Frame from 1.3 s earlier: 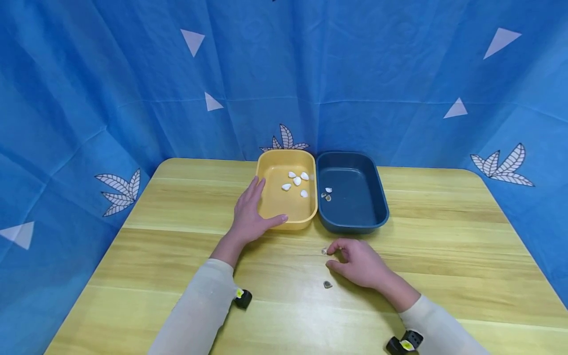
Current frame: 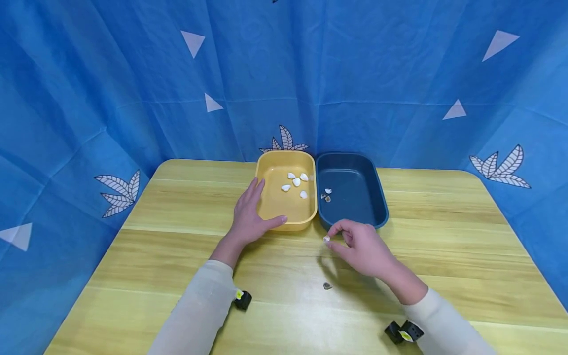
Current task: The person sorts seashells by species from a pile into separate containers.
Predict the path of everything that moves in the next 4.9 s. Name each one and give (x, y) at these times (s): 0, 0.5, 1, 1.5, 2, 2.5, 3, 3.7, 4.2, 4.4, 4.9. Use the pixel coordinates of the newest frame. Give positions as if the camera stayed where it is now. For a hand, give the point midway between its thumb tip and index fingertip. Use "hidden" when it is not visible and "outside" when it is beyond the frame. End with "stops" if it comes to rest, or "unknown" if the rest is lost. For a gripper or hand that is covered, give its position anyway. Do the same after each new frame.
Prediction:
small pale seashell: (327, 239) (333, 206) (327, 198) (326, 201) (328, 206) stops
right hand: (329, 239) (335, 205) (330, 198) (328, 201) (332, 198) (338, 204) (342, 227) (335, 269) (330, 283) stops

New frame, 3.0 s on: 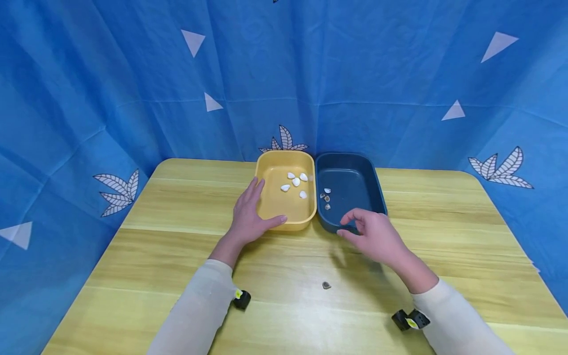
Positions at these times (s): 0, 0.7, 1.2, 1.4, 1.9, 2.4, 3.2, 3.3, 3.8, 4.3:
small dark brown seashell: (327, 285) (327, 285) (327, 285) (327, 285) (325, 284) (334, 264) (343, 206) (343, 202) (337, 188) (337, 185)
right hand: (341, 228) (334, 269) (329, 284) (326, 284) (327, 283) (334, 263) (343, 208) (343, 203) (338, 189) (338, 185)

